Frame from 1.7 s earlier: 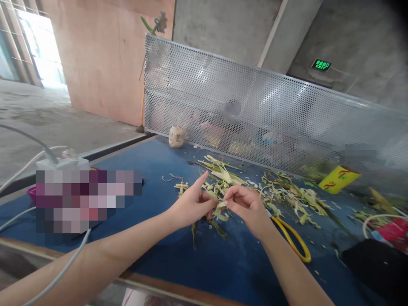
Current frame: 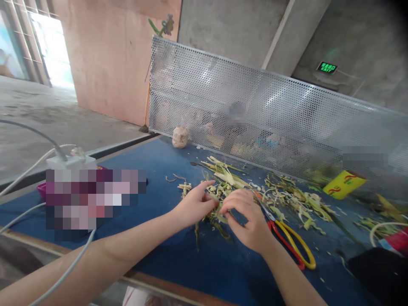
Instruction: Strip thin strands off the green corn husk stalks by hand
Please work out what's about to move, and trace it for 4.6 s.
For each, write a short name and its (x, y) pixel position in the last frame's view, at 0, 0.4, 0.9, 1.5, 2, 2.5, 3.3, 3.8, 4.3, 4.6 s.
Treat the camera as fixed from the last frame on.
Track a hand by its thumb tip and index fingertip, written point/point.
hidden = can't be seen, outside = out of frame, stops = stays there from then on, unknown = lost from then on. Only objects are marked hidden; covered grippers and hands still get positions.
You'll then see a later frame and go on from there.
pale green husk strip being woven: (219, 205) (218, 204) (217, 202) (218, 195) (219, 197) (219, 196) (211, 186) (224, 198) (223, 198) (226, 197)
left hand: (219, 203)/(216, 183) (218, 204)/(216, 183) (217, 203)/(215, 183) (217, 196)/(218, 190) (218, 194)/(217, 186) (216, 187)/(214, 180) (210, 176)/(202, 167) (227, 195)/(216, 175) (230, 209)/(218, 177) (231, 210)/(218, 175)
right hand: (229, 212)/(222, 218) (229, 210)/(222, 213) (224, 207)/(220, 207) (221, 214)/(214, 202) (221, 218)/(214, 216) (218, 221)/(211, 219) (218, 225)/(211, 225) (229, 193)/(223, 198) (226, 198)/(224, 197) (229, 197)/(231, 196)

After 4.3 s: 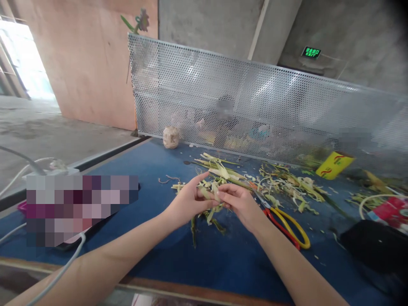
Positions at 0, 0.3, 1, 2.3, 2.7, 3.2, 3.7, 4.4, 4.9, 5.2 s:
pale green husk strip being woven: (215, 194) (218, 192) (221, 186) (214, 191) (217, 189) (213, 193) (211, 192) (215, 187) (215, 188) (209, 189)
left hand: (221, 204)/(210, 174) (223, 205)/(209, 172) (224, 208)/(211, 173) (216, 193)/(196, 161) (220, 209)/(200, 162) (216, 190)/(192, 162) (221, 199)/(193, 163) (219, 198)/(199, 164) (222, 202)/(206, 167) (216, 195)/(201, 162)
right hand: (217, 194)/(216, 193) (221, 192)/(222, 191) (226, 183)/(225, 186) (213, 197)/(213, 201) (216, 193)/(216, 196) (214, 195)/(215, 201) (214, 193)/(216, 207) (218, 189)/(216, 191) (220, 185)/(215, 190) (217, 194)/(214, 194)

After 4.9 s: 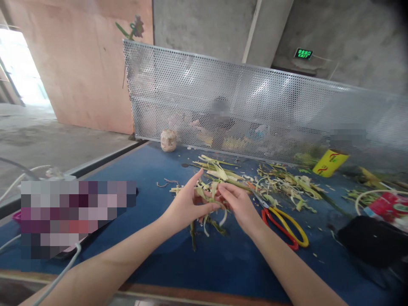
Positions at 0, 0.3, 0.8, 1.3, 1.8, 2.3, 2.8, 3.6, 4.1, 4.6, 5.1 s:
left hand: (220, 204)/(204, 169) (214, 197)/(198, 165) (212, 190)/(195, 166) (216, 207)/(196, 162) (221, 214)/(193, 165) (214, 194)/(188, 163) (215, 193)/(187, 165) (219, 196)/(208, 174) (214, 190)/(205, 169) (211, 189)/(194, 165) (210, 186)/(189, 166)
right hand: (218, 187)/(213, 192) (216, 196)/(212, 196) (220, 199)/(218, 197) (212, 203)/(212, 203) (213, 200)/(215, 203) (215, 195)/(217, 202) (216, 191)/(214, 202) (217, 191)/(214, 201) (224, 184)/(217, 186) (212, 198)/(206, 191) (213, 196)/(204, 190)

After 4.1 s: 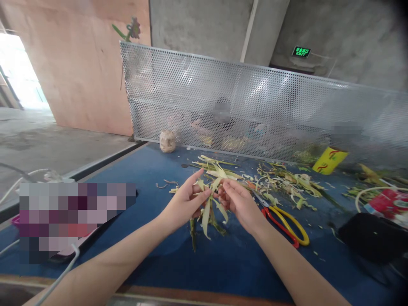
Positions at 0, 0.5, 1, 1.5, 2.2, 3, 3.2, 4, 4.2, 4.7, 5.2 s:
left hand: (213, 190)/(204, 169) (210, 189)/(193, 165) (209, 186)/(188, 167) (214, 195)/(191, 166) (201, 178)/(200, 174) (217, 198)/(200, 177) (213, 192)/(196, 176) (208, 187)/(194, 176) (215, 201)/(196, 175) (217, 211)/(196, 168) (221, 209)/(195, 171)
right hand: (223, 184)/(216, 186) (211, 198)/(206, 191) (212, 196)/(203, 190) (209, 200)/(214, 207) (216, 192)/(213, 194) (217, 192)/(216, 188) (218, 191)/(216, 190) (219, 193)/(214, 189) (222, 188)/(217, 187) (213, 207)/(212, 207) (213, 199)/(214, 196)

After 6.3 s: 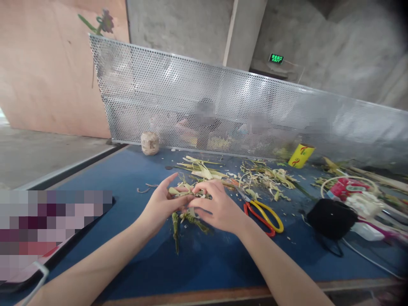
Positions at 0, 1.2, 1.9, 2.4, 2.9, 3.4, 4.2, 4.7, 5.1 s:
pale green husk strip being woven: (190, 193) (191, 193) (178, 185) (173, 174) (177, 181) (189, 187) (194, 191) stops
small green woven husk figure: (196, 222) (196, 222) (194, 211) (197, 211) (200, 208) stops
left hand: (195, 196)/(179, 173) (194, 196)/(176, 167) (185, 188)/(149, 164) (180, 181)/(142, 159) (185, 187)/(156, 163) (189, 189)/(164, 163) (195, 199)/(181, 170) (195, 200)/(185, 173) (193, 195)/(181, 170)
right hand: (198, 207)/(191, 209) (194, 196)/(198, 200) (194, 206)/(188, 203) (200, 205)/(198, 208) (188, 212)/(190, 204) (191, 202)/(195, 190) (203, 190)/(199, 193) (199, 194)/(198, 195) (196, 203)/(197, 200)

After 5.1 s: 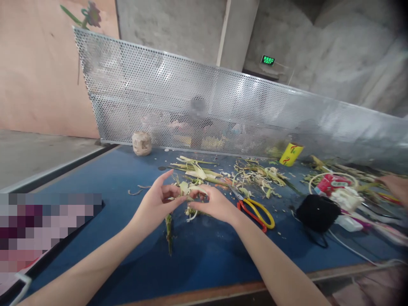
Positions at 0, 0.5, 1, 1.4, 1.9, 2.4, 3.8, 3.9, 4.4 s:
pale green husk strip being woven: (186, 190) (190, 190) (185, 189) (184, 189) (186, 193) (187, 193) (188, 200) (187, 202) (187, 197)
left hand: (187, 196)/(174, 171) (188, 195)/(173, 172) (182, 189)/(167, 172) (182, 190)/(167, 174) (184, 192)/(169, 174) (186, 197)/(177, 176) (190, 204)/(185, 185) (190, 202)/(184, 184) (189, 204)/(183, 181)
right hand: (190, 204)/(191, 201) (194, 194)/(191, 197) (191, 199)/(188, 200) (195, 192)/(193, 201) (188, 212)/(189, 210) (190, 207)/(184, 210) (195, 196)/(186, 200) (193, 199)/(185, 200) (190, 200)/(195, 199)

